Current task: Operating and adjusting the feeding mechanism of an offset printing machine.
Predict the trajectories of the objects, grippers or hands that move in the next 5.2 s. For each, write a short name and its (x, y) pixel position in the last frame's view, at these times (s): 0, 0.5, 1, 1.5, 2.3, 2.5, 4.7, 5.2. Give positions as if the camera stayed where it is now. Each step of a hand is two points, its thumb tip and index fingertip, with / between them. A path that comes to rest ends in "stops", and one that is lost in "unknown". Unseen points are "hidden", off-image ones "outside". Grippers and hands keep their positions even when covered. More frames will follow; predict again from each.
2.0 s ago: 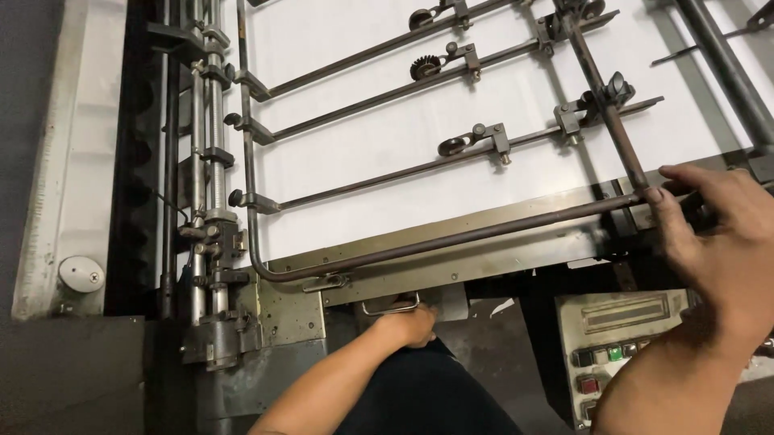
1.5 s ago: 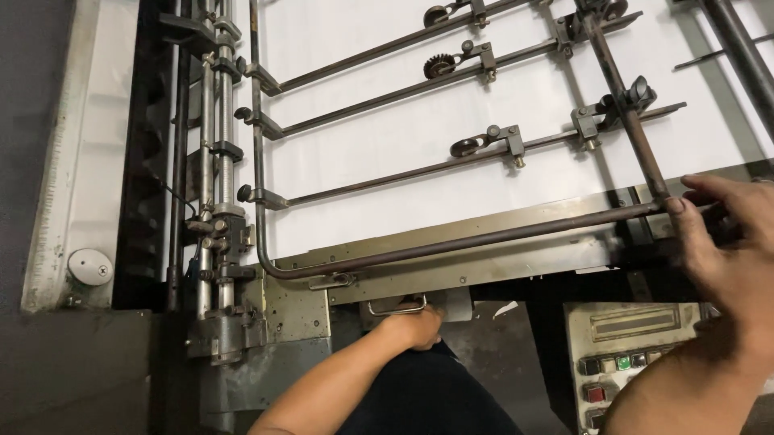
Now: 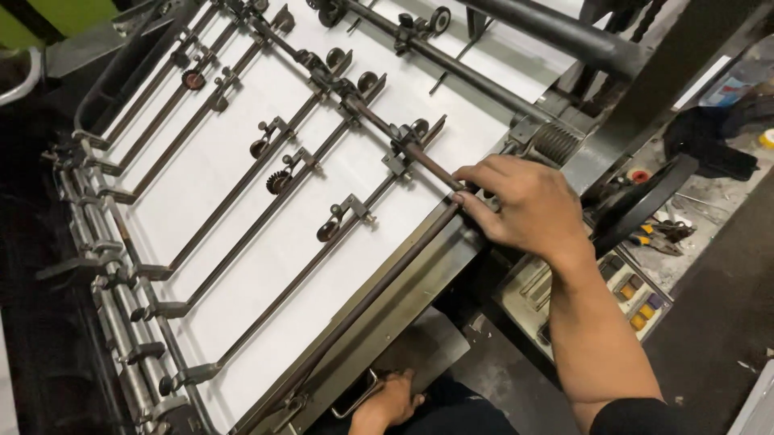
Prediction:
left hand: (421, 398)/(409, 371) (424, 399)/(410, 372) (425, 396)/(410, 371) (427, 398)/(412, 374) (429, 391)/(416, 374) (430, 390)/(415, 372) (433, 378)/(419, 364) (431, 381)/(415, 365)
right hand: (460, 196)/(462, 176) (461, 197)/(464, 177) (461, 195)/(463, 178) (455, 196)/(455, 175) (448, 190)/(451, 169) (444, 191)/(448, 172) (493, 144)/(496, 133) (484, 160)/(489, 146)

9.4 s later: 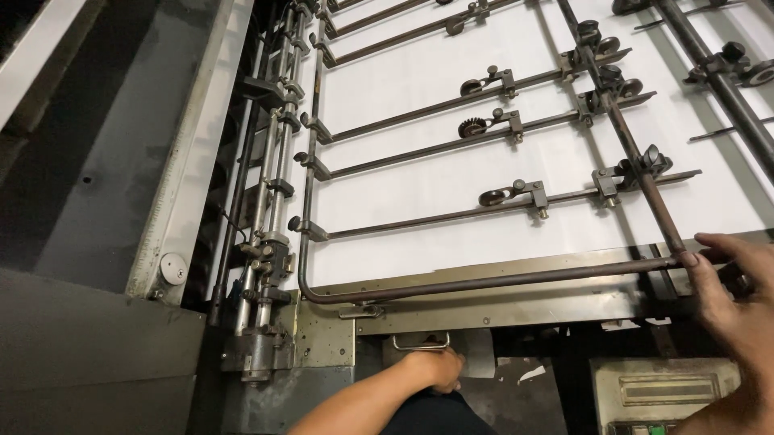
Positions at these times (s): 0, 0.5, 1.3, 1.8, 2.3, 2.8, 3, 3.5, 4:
left hand: (458, 389)/(453, 366) (458, 389)/(451, 367) (457, 391)/(450, 369) (457, 389)/(454, 365) (455, 393)/(451, 367) (445, 396)/(449, 366) (440, 394)/(444, 362) (435, 395)/(437, 364) (432, 382)/(433, 365)
right hand: (689, 259)/(704, 249) (692, 259)/(705, 248) (691, 261)/(706, 252) (696, 265)/(710, 255) (719, 271)/(741, 256) (723, 279)/(749, 268) (722, 281)/(748, 271) (738, 280)/(746, 272) (730, 278)/(746, 270)

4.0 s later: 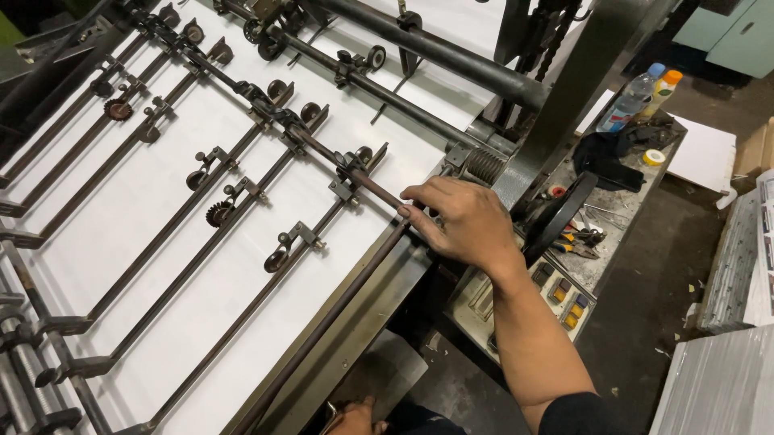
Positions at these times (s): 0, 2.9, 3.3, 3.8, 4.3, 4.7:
left hand: (378, 417)/(371, 401) (255, 430)/outside (242, 434)/outside outside outside outside

